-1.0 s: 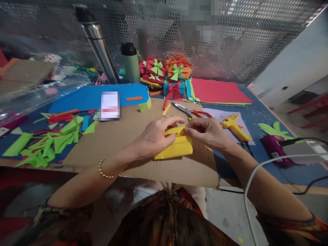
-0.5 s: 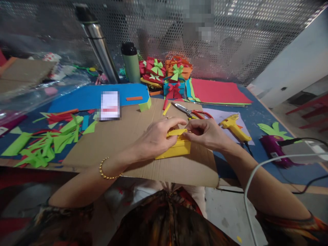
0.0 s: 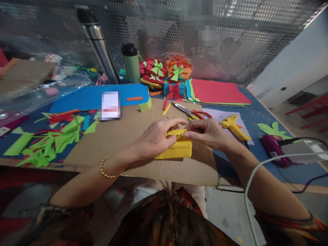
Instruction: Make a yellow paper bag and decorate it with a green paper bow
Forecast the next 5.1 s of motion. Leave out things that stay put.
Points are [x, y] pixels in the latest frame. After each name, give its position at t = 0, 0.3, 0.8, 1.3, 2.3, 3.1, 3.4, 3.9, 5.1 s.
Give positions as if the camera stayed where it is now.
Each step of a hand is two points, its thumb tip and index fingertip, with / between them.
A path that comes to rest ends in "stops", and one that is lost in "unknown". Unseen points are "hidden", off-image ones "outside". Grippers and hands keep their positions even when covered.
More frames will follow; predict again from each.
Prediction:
yellow paper bag: [175, 145] [175, 142] [173, 143] [172, 145] [174, 148] [174, 149] [171, 148] [172, 150] [179, 129]
left hand: [173, 134]/[187, 125] [170, 132]/[183, 122] [171, 133]/[183, 125] [171, 134]/[183, 126] [176, 138]/[172, 142] [176, 139]/[173, 143] [174, 137]/[170, 141] [175, 138]/[171, 142] [175, 127]/[173, 115]
right hand: [179, 135]/[188, 138] [191, 121]/[192, 129] [180, 133]/[187, 136] [183, 135]/[188, 138] [179, 135]/[183, 142] [180, 138]/[185, 143] [182, 135]/[184, 140] [182, 139]/[184, 142] [195, 119]/[197, 126]

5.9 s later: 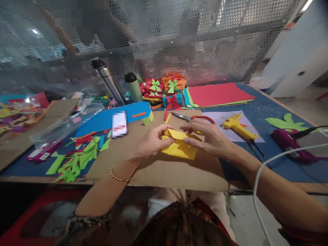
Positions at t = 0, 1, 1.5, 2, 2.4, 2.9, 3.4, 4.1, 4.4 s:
yellow paper bag: [179, 145] [182, 140] [189, 144] [190, 152] [190, 149] [183, 139] [185, 141] stops
left hand: [176, 142]/[177, 133] [176, 139]/[175, 133] [179, 140]/[180, 138] [177, 149]/[180, 151] [178, 146]/[182, 144] [178, 140]/[178, 133] [175, 140]/[178, 133] [173, 142]/[176, 139] [173, 141]/[175, 141]
right hand: [183, 138]/[179, 132] [188, 127]/[181, 127] [183, 136]/[189, 141] [187, 134]/[197, 137] [185, 129]/[189, 136] [187, 134]/[180, 126] [188, 137]/[180, 126] [186, 138]/[178, 128] [187, 138]/[177, 129]

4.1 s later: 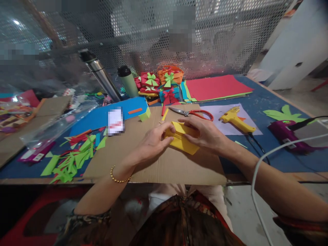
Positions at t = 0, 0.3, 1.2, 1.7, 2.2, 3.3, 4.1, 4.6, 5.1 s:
yellow paper bag: [182, 139] [183, 139] [182, 139] [184, 137] [184, 136] [181, 132] [185, 132] [188, 141] [190, 136]
left hand: [171, 138]/[174, 134] [171, 137]/[173, 137] [170, 136]/[172, 137] [172, 137]/[176, 138] [173, 137]/[176, 140] [170, 134]/[174, 136] [174, 137]/[176, 139] [177, 142]/[182, 142] [174, 136]/[179, 125]
right hand: [184, 133]/[175, 124] [185, 134]/[175, 125] [183, 135]/[177, 125] [187, 135]/[176, 123] [188, 134]/[177, 122] [187, 131]/[176, 119] [191, 130]/[180, 110] [180, 129]/[177, 128] [190, 119]/[181, 125]

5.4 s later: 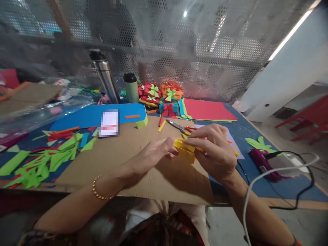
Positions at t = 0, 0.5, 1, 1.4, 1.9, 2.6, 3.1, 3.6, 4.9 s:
yellow paper bag: [186, 149] [186, 156] [188, 159] [188, 160] [189, 161] [191, 159] [191, 158] [190, 156] [188, 157]
left hand: [174, 136]/[183, 148] [178, 146]/[180, 165] [181, 151]/[180, 167] [183, 155]/[181, 168] [187, 159]/[193, 167] [189, 160]/[194, 153] [186, 162]/[194, 159] [183, 164]/[192, 160] [178, 157]/[173, 160]
right hand: [194, 139]/[184, 143] [191, 144]/[177, 147] [189, 145]/[177, 149] [185, 148]/[175, 152] [186, 149]/[178, 155] [188, 148]/[180, 151] [189, 149]/[183, 159] [188, 149]/[180, 161] [196, 151]/[184, 156]

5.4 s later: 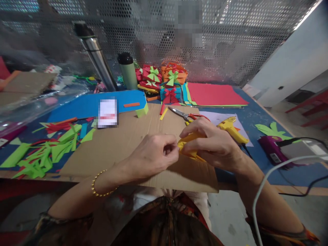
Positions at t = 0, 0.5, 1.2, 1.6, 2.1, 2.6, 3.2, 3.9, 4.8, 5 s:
yellow paper bag: [191, 147] [191, 148] [192, 146] [195, 149] [193, 148] [194, 148] [195, 149] [193, 146] [187, 125] [177, 114]
left hand: [175, 149]/[173, 157] [179, 146]/[175, 156] [179, 147]/[184, 143] [181, 147]/[182, 146] [181, 146]/[183, 144] [181, 146]/[183, 144] [182, 145]/[183, 147] [179, 142]/[183, 146] [168, 124]/[165, 124] [163, 112]/[153, 114]
right hand: [190, 142]/[183, 153] [190, 142]/[187, 153] [198, 140]/[190, 149] [194, 137]/[187, 143] [195, 137]/[187, 145] [201, 137]/[188, 144] [192, 139]/[188, 147] [198, 140]/[189, 143] [209, 115]/[204, 107] [215, 109]/[209, 111]

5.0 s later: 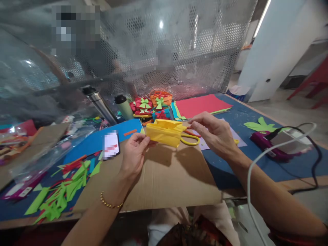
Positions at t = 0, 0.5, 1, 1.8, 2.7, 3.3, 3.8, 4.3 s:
yellow paper bag: [165, 133] [169, 142] [170, 145] [181, 138] [171, 137] [173, 137] [170, 136] [171, 136]
left hand: [152, 135]/[147, 138] [157, 139]/[153, 141] [161, 142]/[155, 143] [180, 151]/[184, 146] [177, 145]/[173, 153] [180, 143]/[172, 145] [173, 141]/[174, 148] [171, 141]/[173, 148]
right hand: [191, 123]/[188, 126] [181, 151]/[184, 154] [177, 160]/[186, 164] [186, 151]/[179, 152] [176, 147]/[180, 153] [173, 144]/[171, 142] [171, 149]/[171, 144] [170, 149]/[170, 144]

